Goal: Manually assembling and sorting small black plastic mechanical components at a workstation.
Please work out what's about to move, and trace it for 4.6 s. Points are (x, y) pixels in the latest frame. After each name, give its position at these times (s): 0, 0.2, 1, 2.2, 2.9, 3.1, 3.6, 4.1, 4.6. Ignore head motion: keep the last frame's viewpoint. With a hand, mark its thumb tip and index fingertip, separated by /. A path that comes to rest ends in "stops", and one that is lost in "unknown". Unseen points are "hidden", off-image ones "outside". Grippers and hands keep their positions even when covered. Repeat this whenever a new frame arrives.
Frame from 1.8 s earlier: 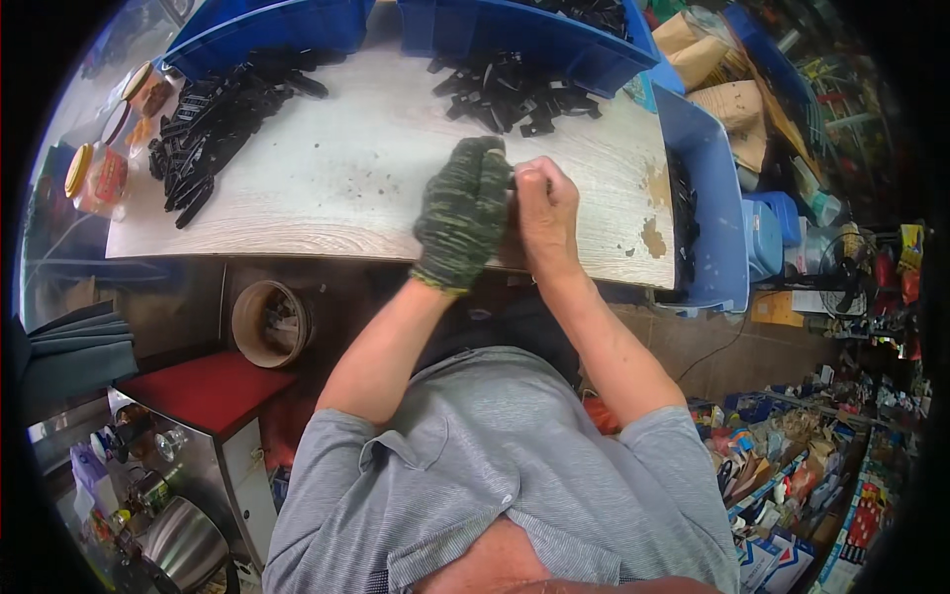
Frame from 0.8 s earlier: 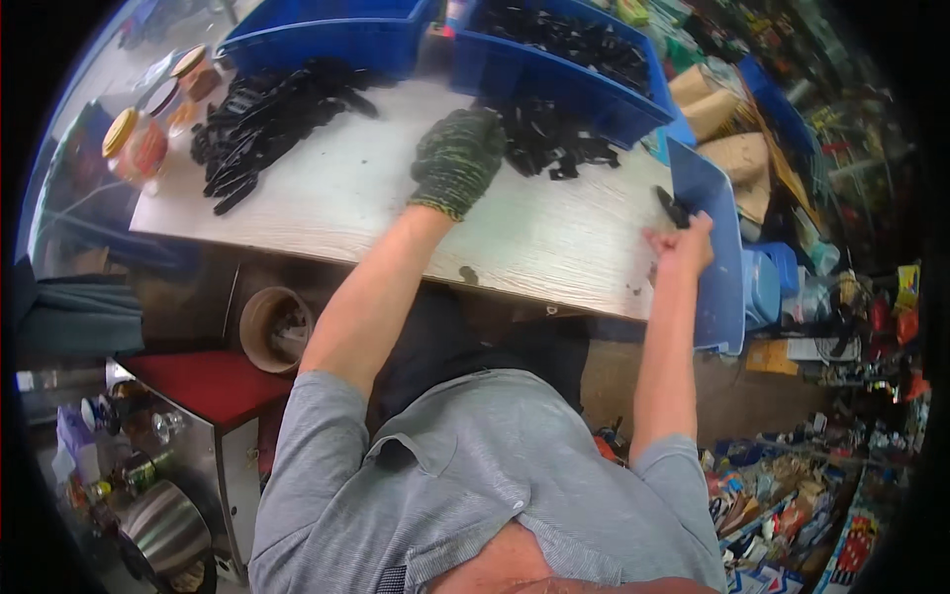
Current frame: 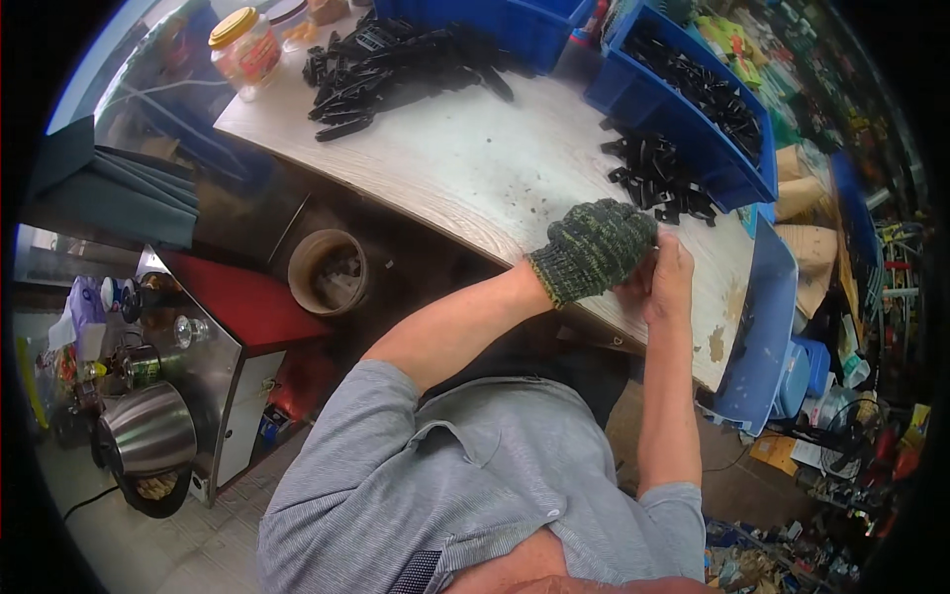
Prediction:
short black plastic clip lever: (655, 247) (654, 240) hidden (650, 241) (651, 248) (650, 247) (759, 298) hidden hidden
long black plastic clip body: (343, 129) (343, 129) hidden (635, 246) (646, 253) (645, 253) (754, 290) hidden hidden
left hand: (632, 252)/(638, 235) (466, 129)/(452, 109) (432, 152)/(427, 138) (620, 243)/(628, 229) (633, 243)/(632, 228) (625, 248)/(630, 228) (625, 169)/(623, 154) (657, 253)/(670, 226) (520, 158)/(510, 126)

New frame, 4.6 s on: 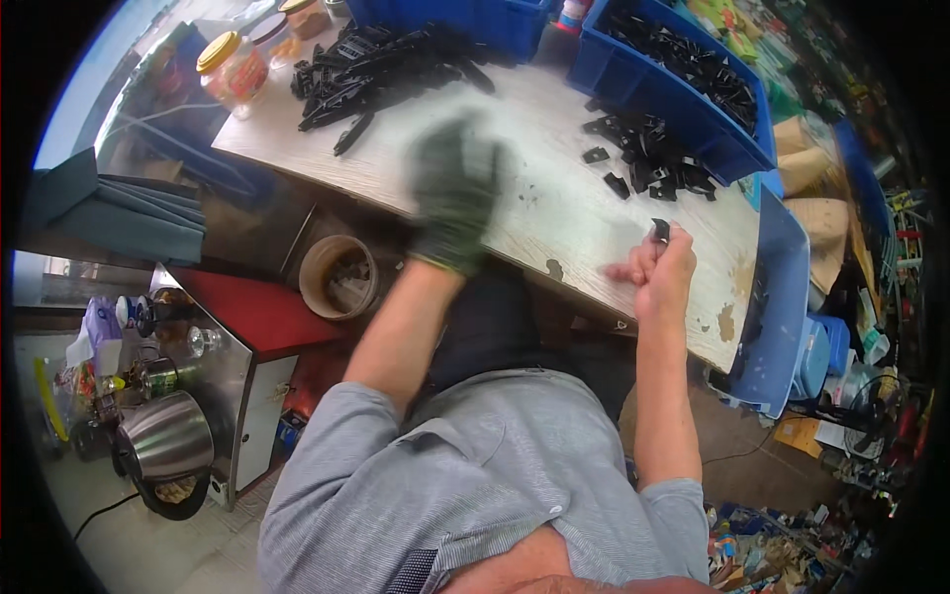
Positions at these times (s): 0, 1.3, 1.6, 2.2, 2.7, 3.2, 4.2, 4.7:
short black plastic clip lever: (661, 230) (644, 231) (645, 233) (709, 239) hidden hidden hidden hidden
long black plastic clip body: (353, 134) (630, 236) (652, 235) (698, 236) hidden hidden hidden hidden
short black plastic clip lever: (595, 154) (595, 154) (595, 154) hidden hidden (649, 225) (638, 227) (637, 229)
left hand: (501, 149)/(487, 120) (609, 228)/(614, 208) (627, 234)/(629, 211) (598, 146)/(599, 129) (626, 179)/(631, 151) (646, 239)/(650, 203) (422, 120)/(419, 106) (441, 138)/(441, 123)
right hand: (673, 222)/(649, 240) (662, 228)/(644, 245) (661, 228)/(646, 251) (720, 238)/(704, 248) (719, 231)/(698, 236) (659, 214)/(639, 223) (655, 217)/(634, 237) (653, 221)/(634, 241)

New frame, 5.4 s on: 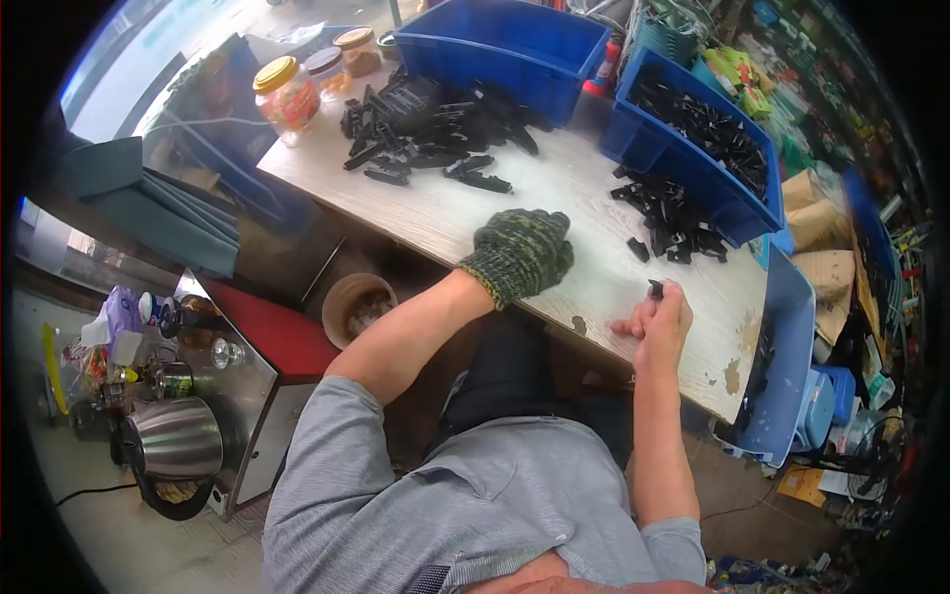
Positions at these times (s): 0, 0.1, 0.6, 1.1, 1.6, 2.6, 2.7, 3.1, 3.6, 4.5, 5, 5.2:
long black plastic clip body: hidden hidden (617, 275) (642, 294) hidden hidden hidden hidden hidden hidden hidden hidden
short black plastic clip lever: (638, 249) (638, 249) (638, 249) (638, 249) (638, 249) (652, 255) (657, 270) (647, 281) (657, 282) stops
long black plastic clip body: (485, 183) (485, 183) (485, 183) (485, 183) (485, 183) (485, 183) (485, 183) (485, 183) (515, 188) (555, 209) (639, 286) (649, 288)
left hand: (554, 248)/(557, 227) (554, 254)/(558, 234) (600, 276)/(602, 264) (627, 284)/(633, 270) (643, 297)/(650, 271) (642, 260)/(643, 243) (647, 266)/(647, 245) (628, 260)/(631, 245) (506, 190)/(503, 183) (542, 213)/(534, 190) (621, 285)/(627, 273) (631, 284)/(639, 271)
right hand: (670, 281)/(652, 298) (672, 282)/(653, 299) (674, 282)/(656, 292) (670, 288)/(650, 294) (671, 288)/(656, 306) (696, 275)/(686, 276) (672, 269)/(665, 272) (657, 268)/(648, 283) (672, 269)/(655, 283) (672, 272)/(652, 281) stops

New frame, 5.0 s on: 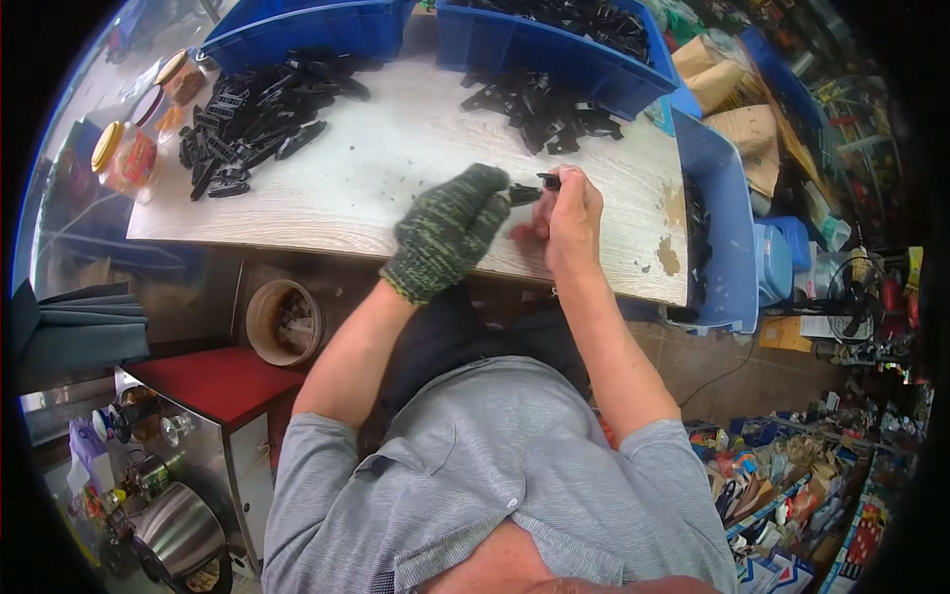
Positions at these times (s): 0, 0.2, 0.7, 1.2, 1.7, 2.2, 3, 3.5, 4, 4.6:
long black plastic clip body: (518, 195) (532, 193) (533, 193) (552, 197) hidden hidden hidden hidden hidden hidden
short black plastic clip lever: hidden hidden hidden hidden hidden (555, 146) (535, 171) (533, 177) (546, 172) (546, 181)
long black plastic clip body: (301, 140) (301, 140) (301, 140) (301, 140) (301, 140) (301, 140) (301, 140) (373, 150) (460, 170) (537, 190)
left hand: (497, 200)/(501, 185) (511, 195)/(516, 177) (507, 187)/(508, 163) (538, 189)/(535, 168) (523, 198)/(520, 176) (526, 205)/(524, 179) (518, 155)/(510, 137) (351, 152)/(335, 139) (442, 184)/(444, 162) (515, 183)/(513, 160)
right hand: (568, 168)/(543, 181) (564, 168)/(541, 185) (560, 171)/(554, 198) (571, 176)/(561, 199) (664, 162)/(658, 166) (562, 153)/(566, 157) (537, 164)/(531, 177) (546, 158)/(536, 180) (561, 160)/(544, 181) (563, 165)/(546, 187)

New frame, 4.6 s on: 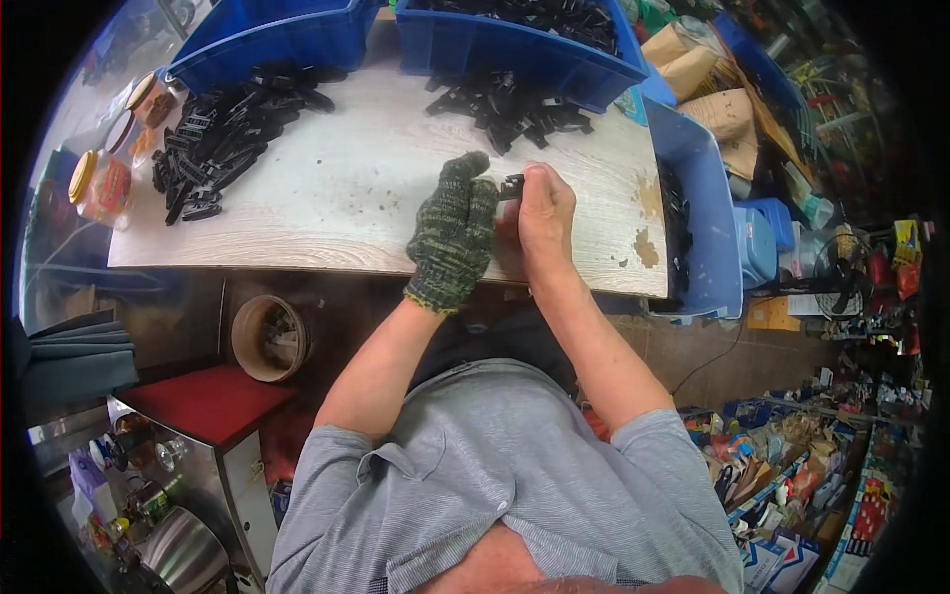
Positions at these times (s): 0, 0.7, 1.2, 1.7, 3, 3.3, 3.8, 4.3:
short black plastic clip lever: (515, 181) (650, 159) hidden hidden hidden hidden hidden hidden
long black plastic clip body: (505, 192) (639, 159) hidden hidden hidden hidden hidden hidden
short black plastic clip lever: hidden hidden (499, 137) (487, 148) (476, 152) (478, 166) (481, 166) (496, 163)
left hand: (483, 185)/(480, 162) (442, 185)/(442, 164) (455, 193)/(448, 169) (469, 153)/(469, 141) (468, 157)/(471, 146) (235, 147)/(222, 143) (298, 155)/(297, 147) (445, 191)/(444, 174)
right hand: (531, 163)/(515, 188) (655, 148)/(639, 153) (498, 142)/(506, 150) (494, 145)/(496, 151) (480, 147)/(476, 169) (487, 143)/(484, 169) (493, 146)/(488, 171) (514, 145)/(497, 169)

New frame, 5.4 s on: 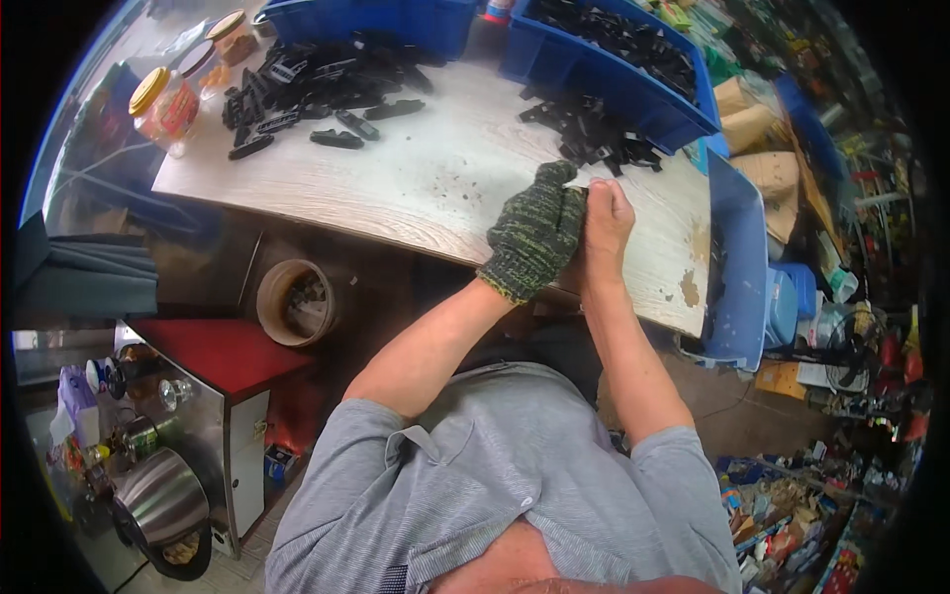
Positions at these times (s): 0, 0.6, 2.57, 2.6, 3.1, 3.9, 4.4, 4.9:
short black plastic clip lever: hidden hidden (646, 166) (645, 165) (656, 181) (601, 203) stops
left hand: (574, 205)/(573, 174) (561, 195)/(561, 177) (579, 229)/(580, 207) (579, 229)/(580, 207) (591, 204)/(581, 182) (588, 212)/(581, 199) (362, 141)/(345, 129) (334, 148)/(323, 137)
right hand: (595, 179)/(592, 206) (591, 193)/(578, 191) (655, 166)/(656, 170) (655, 165)/(656, 169) (663, 182)/(656, 188) (602, 185)/(595, 203) (602, 189)/(589, 206) (610, 185)/(594, 205)

